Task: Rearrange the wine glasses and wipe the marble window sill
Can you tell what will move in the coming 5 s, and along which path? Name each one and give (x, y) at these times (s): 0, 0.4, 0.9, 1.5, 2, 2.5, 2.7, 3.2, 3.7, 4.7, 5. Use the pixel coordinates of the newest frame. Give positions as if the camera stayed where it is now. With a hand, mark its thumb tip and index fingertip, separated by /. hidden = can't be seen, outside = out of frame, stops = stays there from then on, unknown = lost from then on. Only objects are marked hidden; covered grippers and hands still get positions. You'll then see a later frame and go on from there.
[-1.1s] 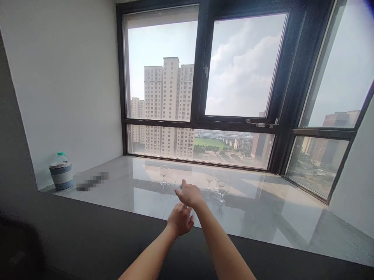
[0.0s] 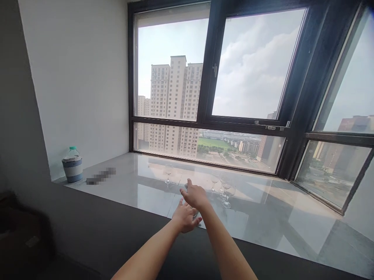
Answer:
clear wine glass: (186, 198) (186, 196) (187, 195) (190, 194) (185, 192) (177, 197) (178, 199) (180, 196) (177, 196) (196, 189) (208, 187)
small gray cloth: (185, 187) (186, 187) (188, 186) (195, 185) (207, 180) (194, 200) (200, 203) (231, 217) (241, 220) stops
left hand: (202, 218)/(203, 206) (202, 218)/(203, 205) (201, 218)/(201, 205) (200, 217)/(197, 204) (196, 215)/(195, 198) (193, 216)/(193, 195) (194, 218)/(195, 198) (191, 216)/(195, 204) (191, 215)/(195, 203) (207, 208)/(207, 196) (214, 206)/(213, 195)
right hand: (182, 189)/(188, 179) (183, 187)/(191, 176) (187, 186)/(191, 175) (196, 182)/(199, 174) (213, 176)/(218, 173) (195, 197)/(200, 189) (199, 198)/(205, 190) (232, 218)/(233, 206) (242, 217)/(247, 206) (242, 218)/(245, 209) (242, 217)/(245, 209)

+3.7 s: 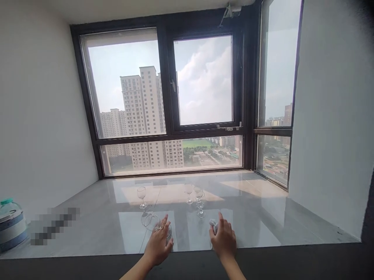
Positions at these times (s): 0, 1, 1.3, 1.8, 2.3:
clear wine glass: (152, 222) (171, 208) (184, 202) (187, 198) (188, 195)
left hand: (169, 240)/(172, 224) (183, 226)/(183, 212) (190, 221)/(190, 208) (194, 215)/(192, 204) (196, 210)/(193, 204)

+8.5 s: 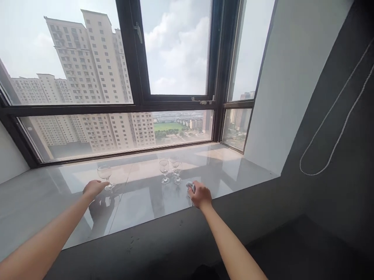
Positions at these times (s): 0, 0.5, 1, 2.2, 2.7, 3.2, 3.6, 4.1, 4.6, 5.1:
clear wine glass: (106, 176) (104, 181) (100, 192) (102, 194) stops
left hand: (108, 182)/(102, 185) (111, 187)/(107, 191) (104, 200)/(106, 203) (105, 202)/(108, 202) (106, 202)/(107, 202) stops

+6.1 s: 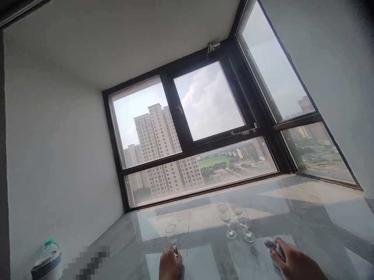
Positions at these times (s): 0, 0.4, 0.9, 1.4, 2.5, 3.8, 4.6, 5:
clear wine glass: (172, 238) (172, 238) (171, 236) (172, 237) (174, 240) (194, 250) (189, 252) (190, 254)
small gray cloth: (274, 248) (274, 248) (273, 248) (275, 248) (279, 252) (233, 233) (180, 241) (182, 240)
left hand: (176, 252)/(176, 253) (177, 252)/(176, 253) (176, 251)/(176, 253) (177, 251)/(176, 253) (179, 251)/(178, 253) (198, 267)/(198, 272) (198, 270)/(199, 268) (199, 268)/(198, 254)
right hand: (272, 248)/(271, 244) (272, 249)/(272, 248) (271, 249)/(272, 248) (272, 248)/(273, 249) (277, 250)/(280, 250) (230, 234)/(233, 227) (181, 237)/(179, 221) (170, 249)/(177, 224)

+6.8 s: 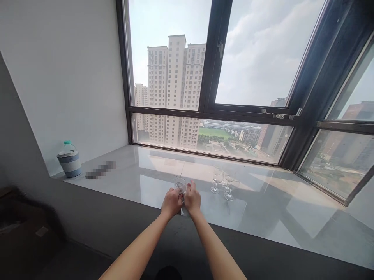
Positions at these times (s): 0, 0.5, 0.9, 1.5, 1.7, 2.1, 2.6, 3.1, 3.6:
clear wine glass: (180, 189) (178, 186) (179, 186) (180, 184) (184, 183) (212, 184) (216, 186) stops
small gray cloth: (183, 196) (192, 204) (242, 212) (252, 211) stops
left hand: (181, 195)/(182, 197) (181, 194)/(182, 194) (181, 193)/(182, 194) (183, 195)/(182, 198) (187, 195)/(185, 200) (215, 196)/(211, 199) (219, 194)/(214, 191) (218, 194)/(218, 191) (219, 193)/(218, 192)
right hand: (190, 185)/(191, 182) (197, 200)/(199, 191) (246, 211)/(252, 202) (257, 213)/(261, 205) stops

